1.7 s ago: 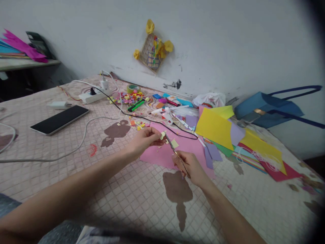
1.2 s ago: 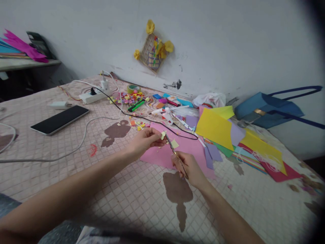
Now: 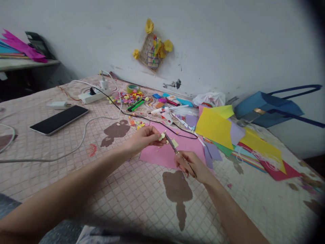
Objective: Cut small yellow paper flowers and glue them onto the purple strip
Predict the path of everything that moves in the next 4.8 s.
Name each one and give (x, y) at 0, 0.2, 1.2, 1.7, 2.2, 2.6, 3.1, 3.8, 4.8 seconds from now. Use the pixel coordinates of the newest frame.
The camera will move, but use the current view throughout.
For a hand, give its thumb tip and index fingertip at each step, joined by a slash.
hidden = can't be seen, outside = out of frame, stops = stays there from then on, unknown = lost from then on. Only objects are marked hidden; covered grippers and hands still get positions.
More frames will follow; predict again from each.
gold-handled scissors: (176, 152) (177, 152) (177, 153) (177, 153) (177, 153) (177, 154) (181, 146) (179, 145) (183, 144)
small pale yellow paper piece: (162, 136) (161, 137) (162, 139) (161, 139) (161, 139) (161, 139) (164, 143) (169, 147) (169, 147)
left hand: (163, 135)/(160, 138) (163, 136)/(159, 138) (163, 138)/(159, 139) (163, 138)/(159, 139) (163, 138)/(159, 139) (163, 138)/(158, 139) (166, 141)/(162, 143) (170, 147)/(167, 148) (170, 148)/(166, 149)
right hand: (174, 155)/(178, 166) (174, 156)/(179, 167) (174, 157)/(180, 168) (175, 156)/(180, 167) (175, 156)/(181, 169) (175, 157)/(181, 168) (174, 151)/(173, 156) (170, 151)/(172, 154) (174, 149)/(173, 152)

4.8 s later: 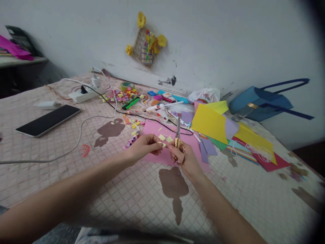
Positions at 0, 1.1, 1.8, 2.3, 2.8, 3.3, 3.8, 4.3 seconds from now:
gold-handled scissors: (178, 140) (186, 136) (181, 139) (180, 140) (180, 140) (180, 139) (181, 139) (177, 141)
small pale yellow paper piece: (162, 138) (163, 138) (168, 143) (169, 143) (168, 143) (169, 142) (169, 143) (165, 138)
left hand: (165, 145)/(161, 146) (160, 135)/(163, 135) (169, 142)/(167, 142) (169, 145)/(165, 147) (168, 143)/(165, 146) (168, 143)/(164, 146) (169, 145)/(164, 147) (166, 138)/(162, 141)
right hand: (169, 146)/(168, 149) (178, 140)/(178, 143) (172, 144)/(173, 147) (172, 145)/(172, 148) (172, 144)/(173, 148) (173, 142)/(174, 149) (172, 144)/(172, 149) (174, 143)/(170, 151)

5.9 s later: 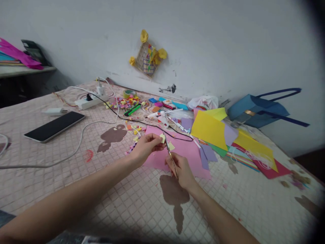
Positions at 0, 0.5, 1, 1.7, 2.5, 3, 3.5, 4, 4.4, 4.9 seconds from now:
gold-handled scissors: (170, 154) (170, 154) (170, 153) (170, 154) (171, 152) (171, 152) (171, 153) (178, 148) (177, 148) (169, 151)
small pale yellow paper piece: (162, 138) (162, 138) (162, 138) (162, 137) (161, 137) (161, 137) (161, 137) (169, 148) (168, 151) (163, 140)
left hand: (164, 139)/(161, 141) (164, 139)/(161, 141) (164, 139)/(161, 140) (162, 138)/(160, 139) (163, 136)/(160, 139) (163, 136)/(160, 139) (162, 136)/(160, 139) (169, 148)/(166, 150) (170, 151)/(166, 152) (164, 139)/(161, 141)
right hand: (166, 156)/(167, 165) (166, 155)/(167, 165) (166, 156)/(168, 165) (166, 156)/(168, 166) (170, 154)/(169, 166) (169, 155)/(170, 166) (168, 156)/(170, 167) (169, 154)/(170, 156) (170, 154)/(171, 158) (168, 154)/(166, 166)

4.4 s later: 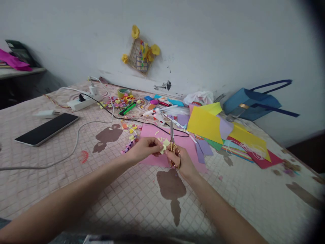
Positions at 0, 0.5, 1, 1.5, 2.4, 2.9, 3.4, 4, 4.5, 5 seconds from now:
gold-handled scissors: (172, 144) (165, 148) (164, 150) (164, 151) (171, 145) (175, 144) (167, 148) stops
small pale yellow paper piece: (164, 148) (158, 137) (157, 136) (157, 136) (167, 143) (164, 149) (159, 135) stops
left hand: (166, 147)/(162, 149) (159, 136)/(156, 138) (158, 136)/(156, 138) (158, 136)/(155, 138) (167, 150)/(169, 151) (167, 149)/(162, 152) (160, 137)/(156, 139) (159, 136)/(155, 139) stops
right hand: (165, 150)/(167, 155) (163, 150)/(162, 162) (161, 152)/(162, 163) (161, 152)/(162, 163) (168, 148)/(170, 154) (167, 148)/(169, 154) (164, 150)/(163, 161) stops

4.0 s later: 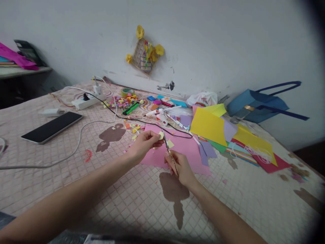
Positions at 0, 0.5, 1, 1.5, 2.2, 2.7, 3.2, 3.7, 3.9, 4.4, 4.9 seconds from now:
gold-handled scissors: (169, 150) (168, 150) (168, 150) (168, 150) (175, 146) (178, 145) (169, 150) stops
small pale yellow paper piece: (161, 136) (161, 135) (161, 135) (161, 134) (164, 139) (167, 147) (161, 135) stops
left hand: (163, 136)/(159, 139) (162, 136)/(159, 139) (161, 135)/(159, 137) (161, 134)/(159, 137) (164, 138)/(160, 141) (168, 147)/(165, 149) (163, 136)/(160, 139) stops
right hand: (165, 154)/(166, 163) (165, 154)/(167, 163) (165, 154)/(167, 164) (165, 154)/(167, 164) (168, 150)/(166, 154) (170, 149)/(170, 154) (166, 152)/(166, 163) stops

